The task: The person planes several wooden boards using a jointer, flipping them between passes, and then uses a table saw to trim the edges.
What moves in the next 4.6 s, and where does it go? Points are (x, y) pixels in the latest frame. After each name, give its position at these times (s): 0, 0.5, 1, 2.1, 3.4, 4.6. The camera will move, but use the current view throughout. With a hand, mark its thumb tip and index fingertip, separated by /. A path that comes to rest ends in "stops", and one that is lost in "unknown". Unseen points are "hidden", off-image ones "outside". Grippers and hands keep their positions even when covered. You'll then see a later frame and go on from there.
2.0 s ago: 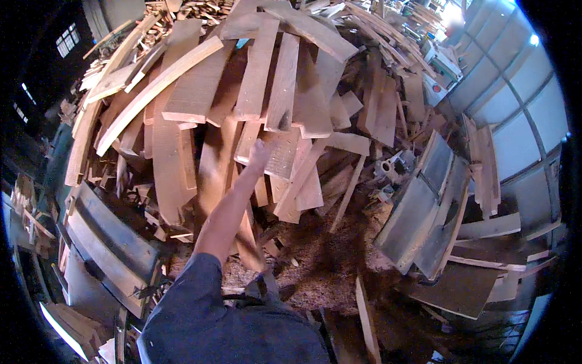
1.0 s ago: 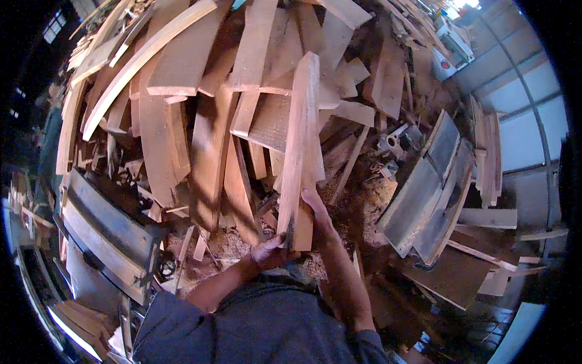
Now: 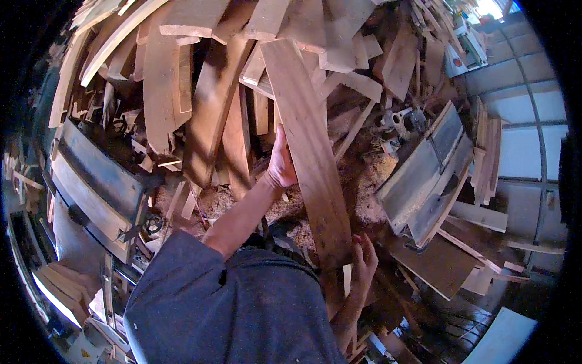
wooden board with dark knot: (309, 153) (278, 135) (269, 142) (255, 143) (377, 183) (370, 156)
left hand: (279, 125)/(320, 126) (250, 123)/(295, 117) (244, 130)/(292, 127) (254, 153)/(286, 150) (365, 111)/(379, 117) (339, 118)/(380, 136)
right hand: (358, 244)/(364, 233) (347, 240)/(345, 231) (338, 244)/(340, 237) (323, 256)/(331, 247) (342, 256)/(371, 247) (326, 272)/(345, 256)

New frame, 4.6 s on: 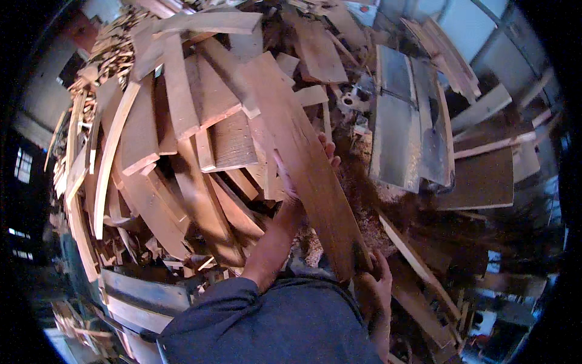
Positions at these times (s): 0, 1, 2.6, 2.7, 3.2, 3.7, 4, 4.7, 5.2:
wooden board with dark knot: (305, 164) (248, 237) outside outside outside outside outside outside (226, 318)
left hand: (278, 150)/(319, 136) (247, 245)/(226, 237) outside outside outside outside outside outside outside/(188, 358)
right hand: (362, 274)/(375, 249) (346, 247)/(341, 249) outside/(217, 359) (237, 351)/(225, 347) (253, 322)/(251, 316) (264, 324)/(261, 320) (269, 323)/(267, 319) (160, 273)/(164, 245) (283, 193)/(277, 191)

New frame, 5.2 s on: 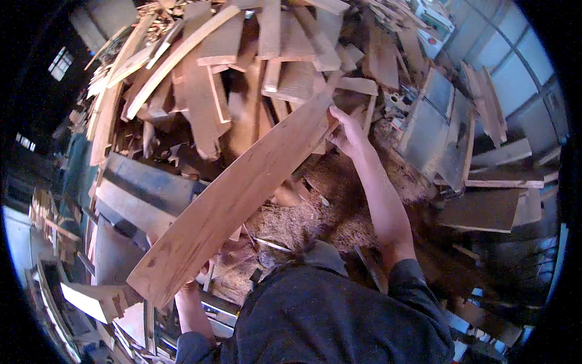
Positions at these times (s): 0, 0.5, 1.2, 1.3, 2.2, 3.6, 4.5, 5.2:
wooden board with dark knot: (238, 189) (277, 162) (281, 161) (288, 164) (394, 209) (413, 141) (422, 127) (428, 117)
left hand: (149, 253)/(167, 227) (190, 208)/(209, 196) (218, 148)/(241, 147) (230, 142)/(256, 142) (407, 177)/(398, 182) (421, 143)/(419, 129) (429, 129)/(429, 117) (435, 119)/(435, 108)
right hand: (333, 108)/(326, 110) (383, 123)/(373, 128) (416, 187)/(405, 180) (416, 207)/(405, 200) (375, 278)/(370, 269) (385, 177)/(403, 173) (397, 155)/(411, 151) (407, 141)/(420, 136)

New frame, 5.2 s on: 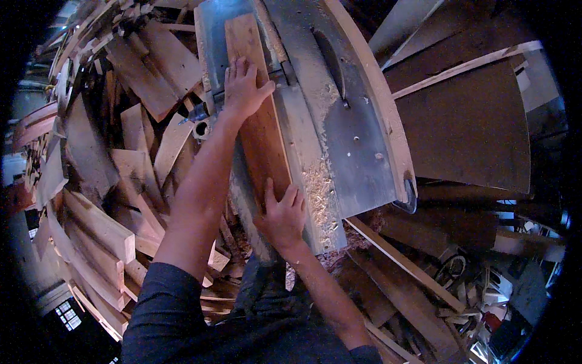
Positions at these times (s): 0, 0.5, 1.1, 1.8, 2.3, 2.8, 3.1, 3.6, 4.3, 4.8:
wooden board with dark knot: (256, 114) (252, 87) (248, 61) (233, 30) (220, 18) (230, 104) (290, 230) (292, 259) (273, 300) (286, 307)
left hand: (272, 84)/(255, 66) (266, 57)/(250, 39) (261, 33)/(246, 19) (205, 80)/(191, 68) (222, 249)/(206, 242) (236, 186)/(242, 171) (250, 180)/(273, 166) (283, 277)/(286, 258) (252, 302)/(261, 278) (280, 312)/(275, 299)
right hand: (264, 211)/(273, 180) (261, 177)/(269, 144) (255, 138)/(263, 104) (249, 95)/(257, 65) (248, 65)/(253, 38) (300, 168)/(289, 149) (369, 303)/(343, 276) (377, 317)/(366, 306) (368, 325)/(369, 312) (376, 328)/(375, 318)

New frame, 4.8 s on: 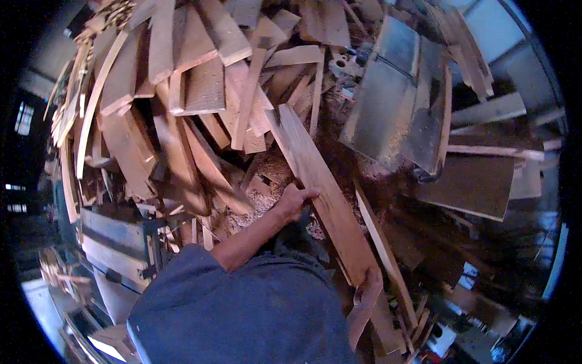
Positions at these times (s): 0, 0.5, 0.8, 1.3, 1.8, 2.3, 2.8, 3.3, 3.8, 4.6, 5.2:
wooden board with dark knot: (323, 191) (248, 196) (180, 230) (123, 305) (116, 338) (109, 349) stops
narrow reddish-brown wooden board: (162, 38) (162, 38) (162, 38) (162, 38) (162, 38) (162, 38) (162, 38) (162, 38) (162, 38) (181, 28) (201, 98)
left hand: (318, 190)/(316, 181) (256, 210)/(248, 193) (182, 243)/(179, 230) (122, 318)/(118, 304) (145, 348)/(145, 344) (165, 346)/(162, 347) (165, 285)/(158, 280) (213, 211)/(203, 198) (203, 104)/(184, 89) (197, 80)/(185, 69) (262, 184)/(238, 160)
right hand: (372, 268)/(371, 261) (343, 251)/(348, 238) (300, 241)/(301, 223) (179, 270)/(177, 250) (119, 326)/(120, 317) (132, 310)/(121, 298) (333, 254)/(334, 257) (330, 265)/(333, 265) (354, 256)/(354, 262) (335, 252)/(337, 254) (255, 164)/(259, 154)

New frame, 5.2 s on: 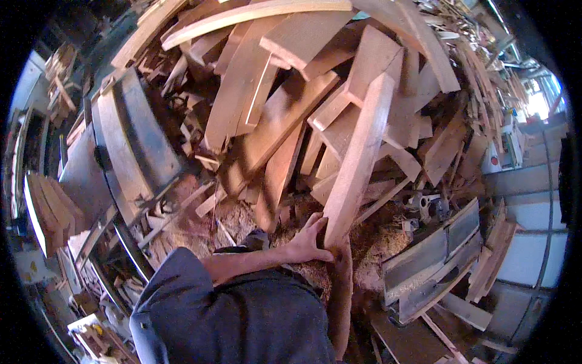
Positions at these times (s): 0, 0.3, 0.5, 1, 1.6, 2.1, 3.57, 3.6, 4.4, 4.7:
narrow reddish-brown wooden board: (362, 159) (359, 168) (362, 181) (342, 203) (352, 222) (374, 292) (414, 289) (416, 288) (433, 276) (437, 274)
left hand: (331, 257)/(322, 214) (339, 252)/(335, 222) (343, 222)/(337, 209) (329, 207)/(327, 205) (326, 205)/(326, 204) (346, 260)/(342, 261) (386, 274)/(399, 260) (387, 273)/(400, 259) (406, 260)/(417, 248) (410, 259)/(421, 247)
right hand: (339, 239)/(338, 224) (349, 254)/(346, 236) (346, 269)/(347, 253) (306, 292)/(330, 277) (293, 297)/(320, 284) (272, 319)/(304, 319) (330, 284)/(353, 285) (333, 284)/(354, 284) (358, 275)/(377, 275) (364, 274)/(383, 274)

